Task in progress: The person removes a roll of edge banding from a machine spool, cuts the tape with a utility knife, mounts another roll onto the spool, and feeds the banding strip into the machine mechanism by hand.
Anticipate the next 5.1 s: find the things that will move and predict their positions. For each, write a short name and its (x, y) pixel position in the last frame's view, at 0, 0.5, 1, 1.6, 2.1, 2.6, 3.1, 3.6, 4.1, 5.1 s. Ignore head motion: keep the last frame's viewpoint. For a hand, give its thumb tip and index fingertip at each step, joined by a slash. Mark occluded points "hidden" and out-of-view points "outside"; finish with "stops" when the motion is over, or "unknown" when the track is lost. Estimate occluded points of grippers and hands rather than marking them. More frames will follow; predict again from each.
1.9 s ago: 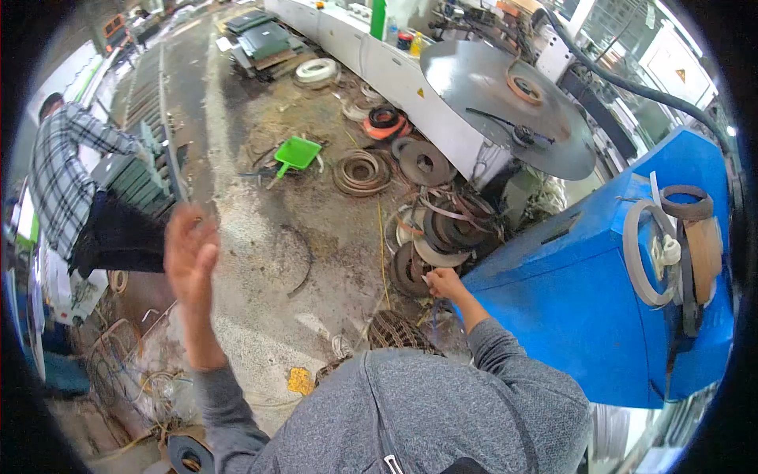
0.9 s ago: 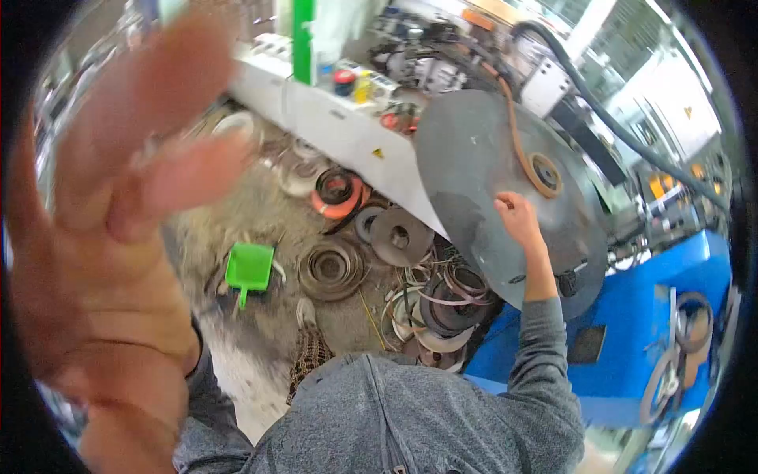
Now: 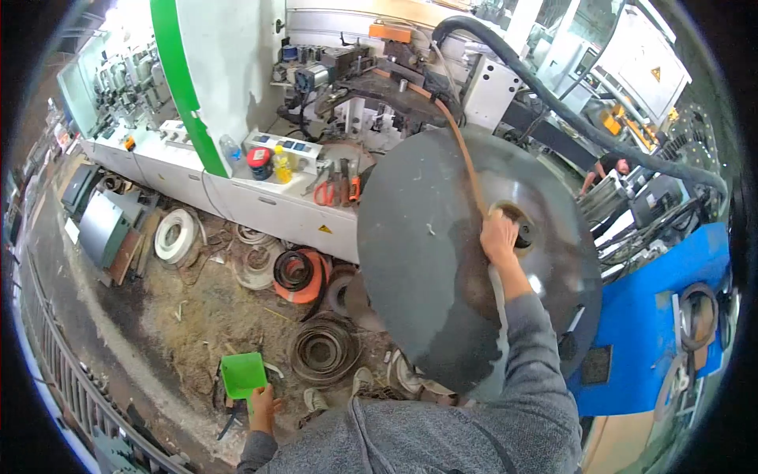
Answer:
tan edge banding roll: (512, 229) (515, 241) (603, 215) (341, 219) (319, 144) (327, 155) (334, 146) stops
left hand: (269, 383)/(267, 385) (300, 344)/(300, 346) (302, 321)/(288, 312) (323, 246)/(321, 229) (311, 145)/(312, 143) (326, 148)/(324, 150) stops
right hand: (488, 221)/(494, 221) (487, 234)/(496, 232) (625, 236)/(619, 236) (392, 190)/(390, 200) (348, 134)/(353, 137) (372, 137)/(379, 138) (372, 125)/(382, 129) (385, 119)/(385, 122) (382, 128)/(384, 130) (374, 124)/(381, 125)

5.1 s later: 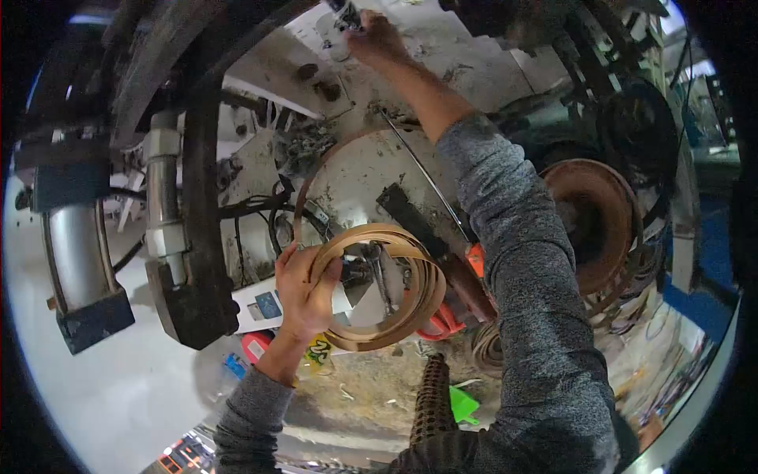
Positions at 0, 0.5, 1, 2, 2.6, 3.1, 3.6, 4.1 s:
long orange-handled screwdriver: (474, 251) (474, 251) (474, 251) (460, 131) (447, 120) (426, 110) (415, 114) (413, 104)
right hand: (347, 36)/(359, 24) (340, 17)/(353, 12) (363, 60)/(373, 48) (402, 66)/(393, 38) (388, 57)/(385, 36) (356, 39)/(359, 14) (350, 52)/(351, 36) (353, 46)/(357, 20)

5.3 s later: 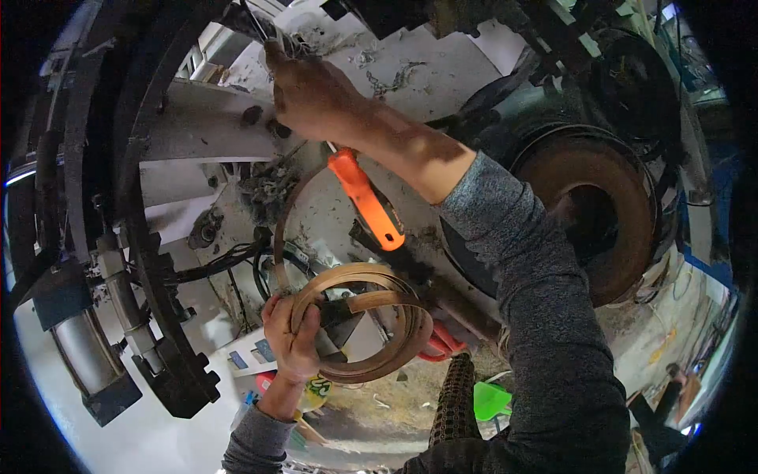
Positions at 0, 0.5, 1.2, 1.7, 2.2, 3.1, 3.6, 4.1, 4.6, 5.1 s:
long orange-handled screwdriver: (341, 160) (330, 160) (318, 165) (327, 163) (371, 158) (401, 179) (397, 172) (357, 183) (317, 188) (310, 200)
right hand: (285, 98)/(279, 47) (274, 99)/(272, 41) (266, 87)/(263, 45) (276, 95)/(270, 80) (325, 112)/(328, 84) (267, 67)/(279, 49) (279, 34)/(286, 25) (290, 106)/(310, 99) (322, 179)/(326, 145) (297, 156)/(314, 145)

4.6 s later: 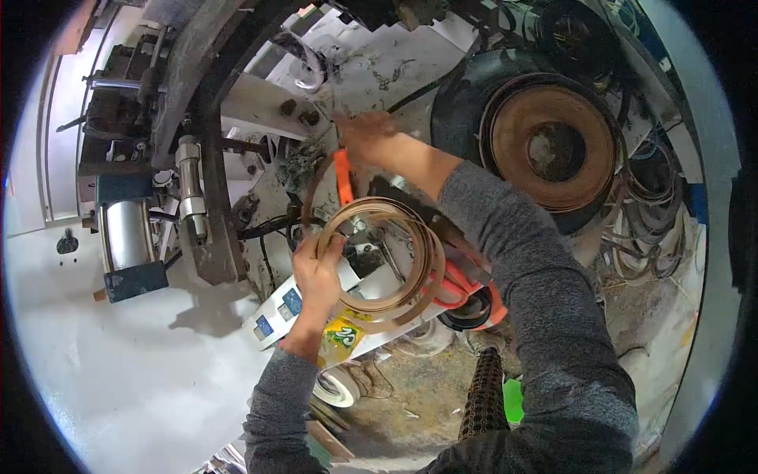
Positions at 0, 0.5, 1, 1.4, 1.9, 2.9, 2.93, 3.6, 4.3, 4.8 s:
tan edge banding roll: (380, 261) (382, 259) (384, 260) (382, 260) (382, 259) (387, 184) stops
long orange-handled screwdriver: (341, 158) (336, 168) (331, 180) (312, 167) (328, 166) (392, 107) (383, 105) (319, 88) (321, 98) (322, 101)
left hand: (338, 239)/(339, 239) (337, 239)/(338, 239) (337, 240)/(338, 239) (338, 239)/(339, 237) (338, 239)/(336, 234) (334, 134)/(306, 129) (338, 122)/(314, 118) (325, 78)/(330, 74) (323, 90)/(329, 89) (327, 95)/(330, 92)
right hand: (345, 149)/(347, 125) (325, 131)/(338, 126) (342, 177)/(336, 171) (313, 146)/(325, 141) (321, 151)/(338, 146) (397, 121)/(386, 104) (386, 119)/(375, 103) (324, 102)/(312, 80) (327, 118)/(319, 84) (330, 119)/(319, 83)

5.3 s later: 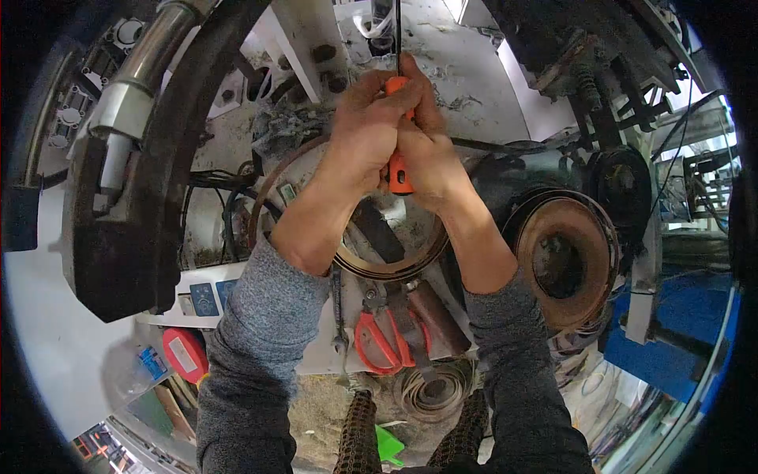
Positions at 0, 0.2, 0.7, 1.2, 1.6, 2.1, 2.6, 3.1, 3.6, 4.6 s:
long orange-handled screwdriver: (398, 85) (397, 87) (399, 91) (399, 98) (434, 162) (430, 164) (432, 145) (426, 115) (418, 120) (410, 113)
left hand: (417, 80)/(413, 82) (414, 82)/(413, 84) (417, 88)/(413, 89) (419, 91)/(416, 96) (450, 131)/(454, 148) (436, 111)/(444, 150) (440, 88)/(450, 132) (423, 66)/(444, 107) (420, 72)/(426, 114) (417, 67)/(418, 109)
right hand: (389, 113)/(402, 66) (391, 109)/(402, 67) (391, 124)/(401, 74) (392, 125)/(403, 80) (429, 175)/(424, 149) (417, 179)/(415, 154) (425, 155)/(423, 123) (424, 143)/(422, 93) (411, 141)/(418, 97) (407, 131)/(411, 86)

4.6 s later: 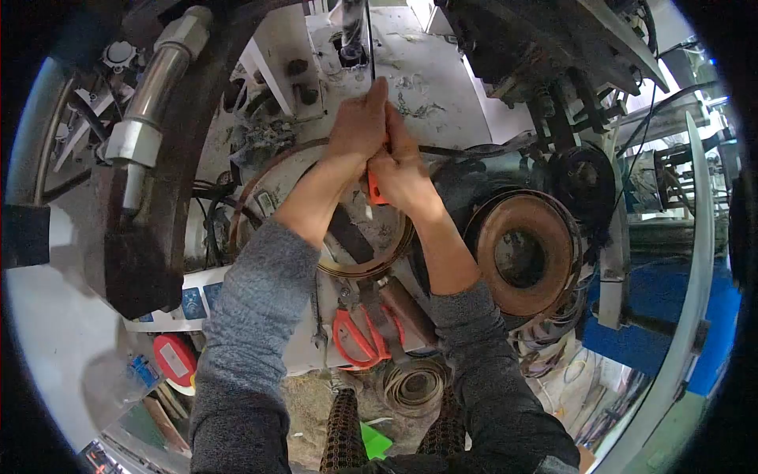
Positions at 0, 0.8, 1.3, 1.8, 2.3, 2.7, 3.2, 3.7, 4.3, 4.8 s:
left hand: (382, 82)/(384, 119) (380, 78)/(381, 112) (382, 91)/(383, 121) (381, 87)/(385, 117) (378, 83)/(381, 119) (379, 80)/(382, 122) (379, 91)/(379, 134) (378, 81)/(385, 124) (334, 16)/(316, 17) (361, 22)/(337, 25)
right hand: (372, 141)/(377, 99) (365, 143)/(375, 96) (364, 159)/(371, 111) (371, 156)/(377, 107) (367, 153)/(371, 103) (367, 152)/(373, 99) (374, 161)/(379, 114) (371, 159)/(383, 102) stops

